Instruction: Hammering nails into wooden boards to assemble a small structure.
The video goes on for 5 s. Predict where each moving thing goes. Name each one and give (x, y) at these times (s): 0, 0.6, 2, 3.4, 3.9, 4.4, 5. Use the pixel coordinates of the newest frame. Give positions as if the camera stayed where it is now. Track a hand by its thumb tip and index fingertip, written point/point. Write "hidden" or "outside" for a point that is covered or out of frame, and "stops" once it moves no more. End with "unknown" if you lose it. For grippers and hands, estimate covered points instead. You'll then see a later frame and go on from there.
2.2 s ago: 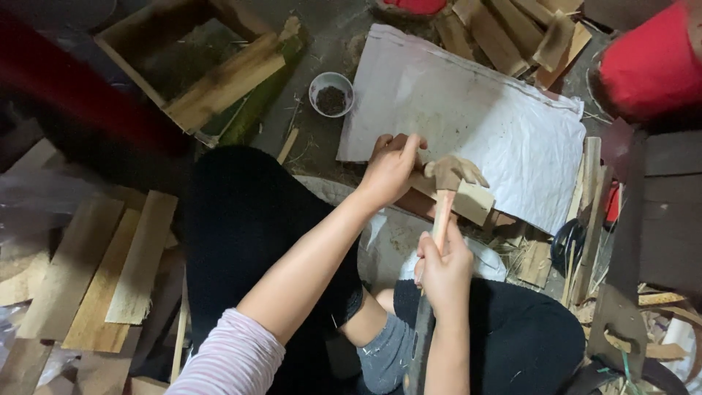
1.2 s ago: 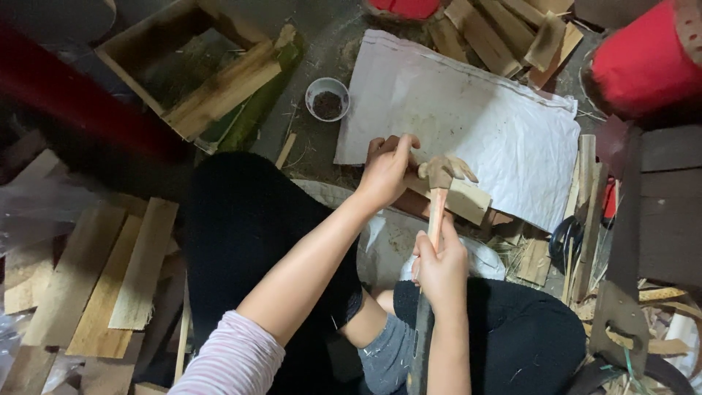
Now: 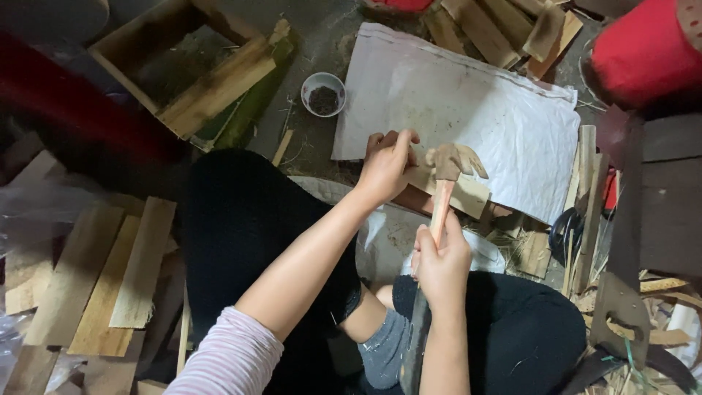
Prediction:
claw hammer with wooden handle and gray grip: (435, 236) (431, 232) (447, 246) (442, 245) (430, 234) (435, 233) (429, 233)
left hand: (409, 168)/(416, 142) (409, 166)/(417, 141) (392, 200)/(407, 149) (399, 190)/(413, 156) (397, 189)/(412, 155) stops
right hand: (428, 223)/(432, 204) (424, 223)/(436, 205) (436, 243)/(439, 222) (433, 237)/(441, 214) (422, 229)/(427, 206) stops

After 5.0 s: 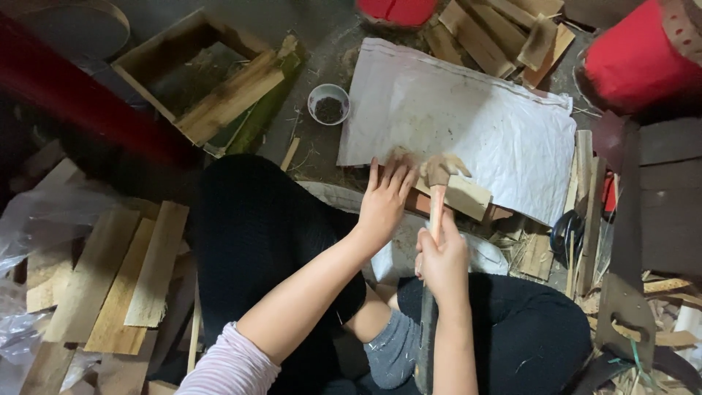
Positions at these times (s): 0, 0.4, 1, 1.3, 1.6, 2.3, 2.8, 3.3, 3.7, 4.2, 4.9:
claw hammer with wooden handle and gray grip: (434, 238) (436, 237) (434, 236) (432, 235) (438, 235) (437, 236) (439, 237) (434, 236) (461, 243) (469, 248) (467, 250)
left hand: (401, 192)/(417, 164) (400, 193)/(417, 163) (399, 193)/(416, 163) (399, 195)/(415, 165) (398, 193)/(416, 163) (398, 194)/(416, 164) (398, 194)/(416, 164) (398, 193)/(416, 165) (399, 197)/(418, 166) (398, 196)/(418, 164) (408, 229)/(422, 214)
right hand: (428, 233)/(437, 212) (427, 234)/(435, 209) (425, 234)/(436, 210) (426, 231)/(434, 206) (431, 231)/(442, 207) (427, 231)/(438, 207) (432, 232)/(440, 209) (427, 232)/(432, 213) (450, 238)/(454, 212) (463, 235)/(464, 216) (462, 232)/(462, 218)

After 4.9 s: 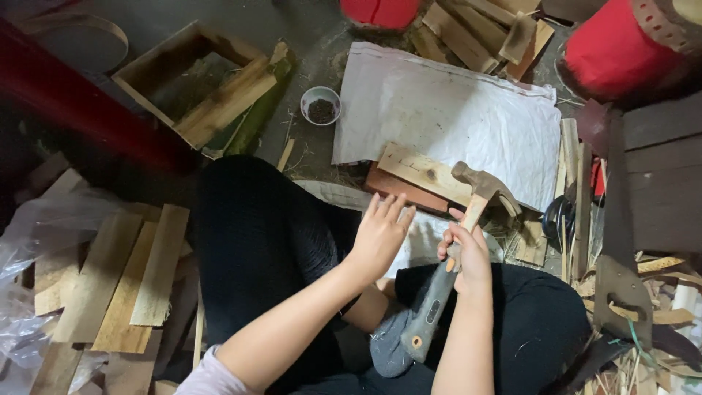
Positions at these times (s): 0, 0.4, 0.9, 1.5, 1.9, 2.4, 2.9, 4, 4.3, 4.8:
claw hammer with wooden handle and gray grip: (460, 240) (461, 240) (460, 242) (473, 231) (517, 238) (503, 235) (503, 239) stops
left hand: (400, 222)/(413, 206) (371, 206)/(375, 181) (305, 157)/(293, 141) (319, 105)/(317, 106) (308, 113)/(311, 110) (307, 106)/(305, 116) (310, 101)/(310, 103) (423, 165)/(422, 162) (424, 163)/(421, 159) (417, 173)/(425, 158)
right hand: (453, 223)/(454, 211) (454, 224)/(454, 214) (454, 225)/(453, 215) (467, 216)/(466, 210) (512, 228)/(511, 214) (500, 221)/(497, 212) (502, 224)/(498, 214) stops

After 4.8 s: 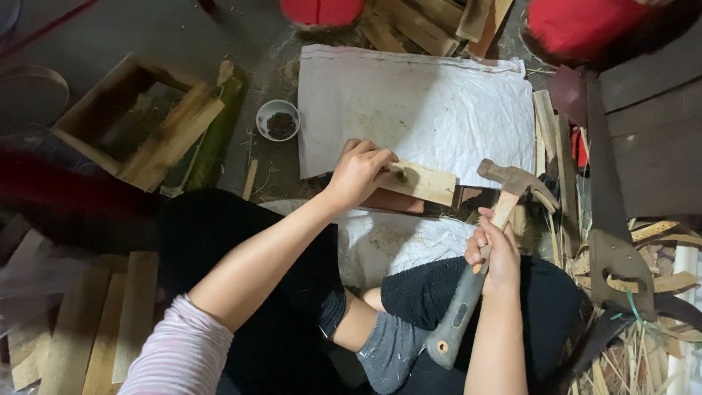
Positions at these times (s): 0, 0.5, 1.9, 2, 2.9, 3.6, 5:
claw hammer with wooden handle and gray grip: (490, 238) (490, 240) (489, 240) (489, 241) (489, 240) (424, 243) (413, 241)
right hand: (486, 219)/(482, 211) (485, 222)/(482, 213) (485, 221)/(483, 213) (485, 221)/(483, 213) (481, 223)/(482, 212) (412, 241)/(423, 206) (402, 239)/(414, 204)

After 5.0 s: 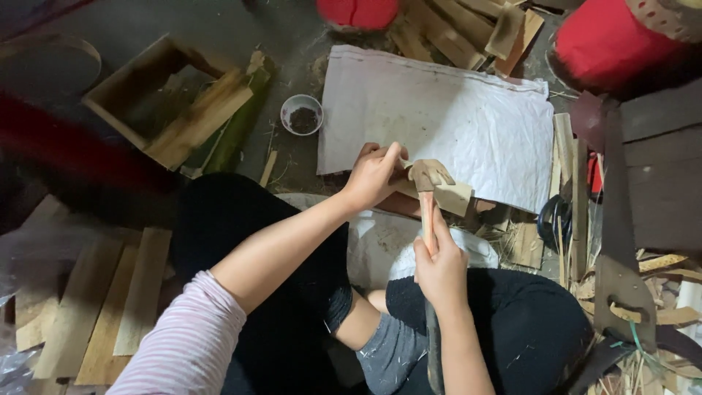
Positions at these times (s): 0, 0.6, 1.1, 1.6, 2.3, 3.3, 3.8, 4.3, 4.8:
left hand: (404, 184)/(404, 158) (403, 182)/(404, 157) (404, 184)/(403, 156) (403, 185)/(404, 157) (404, 181)/(404, 155) (397, 179)/(406, 146) (397, 225)/(395, 175) (401, 200)/(403, 175) (401, 197)/(407, 173)
right hand: (419, 243)/(433, 210) (422, 240)/(436, 205) (418, 241)/(433, 208) (419, 239)/(433, 208) (420, 240)/(433, 207) (429, 240)/(443, 209) (430, 243)/(449, 212) (425, 237)/(441, 204) (427, 236)/(444, 203)

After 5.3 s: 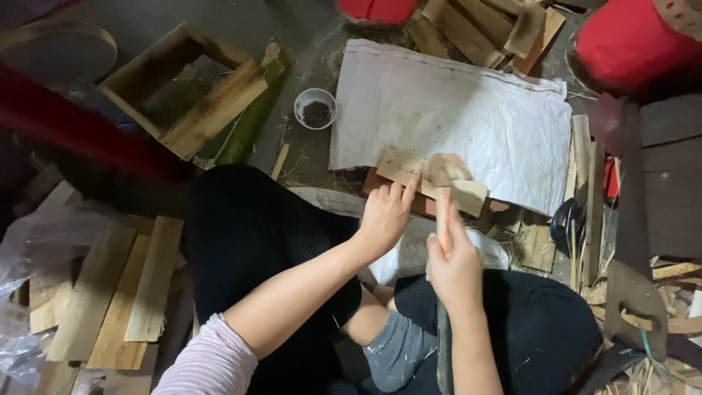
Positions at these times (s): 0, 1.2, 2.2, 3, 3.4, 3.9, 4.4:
claw hammer with wooden handle and gray grip: (443, 241) (441, 243) (442, 243) (485, 239) (532, 259) (522, 259) (523, 261)
left hand: (411, 196)/(418, 171) (414, 196)/(418, 172) (413, 195)/(419, 171) (411, 200)/(419, 174) (406, 211)/(410, 159) (404, 214)/(414, 172) (404, 217)/(416, 168)
right hand: (432, 236)/(452, 206) (429, 240)/(446, 207) (432, 238)/(448, 204) (474, 234)/(502, 205) (535, 245)/(556, 221) (525, 246)/(540, 223) (529, 241)/(539, 231)

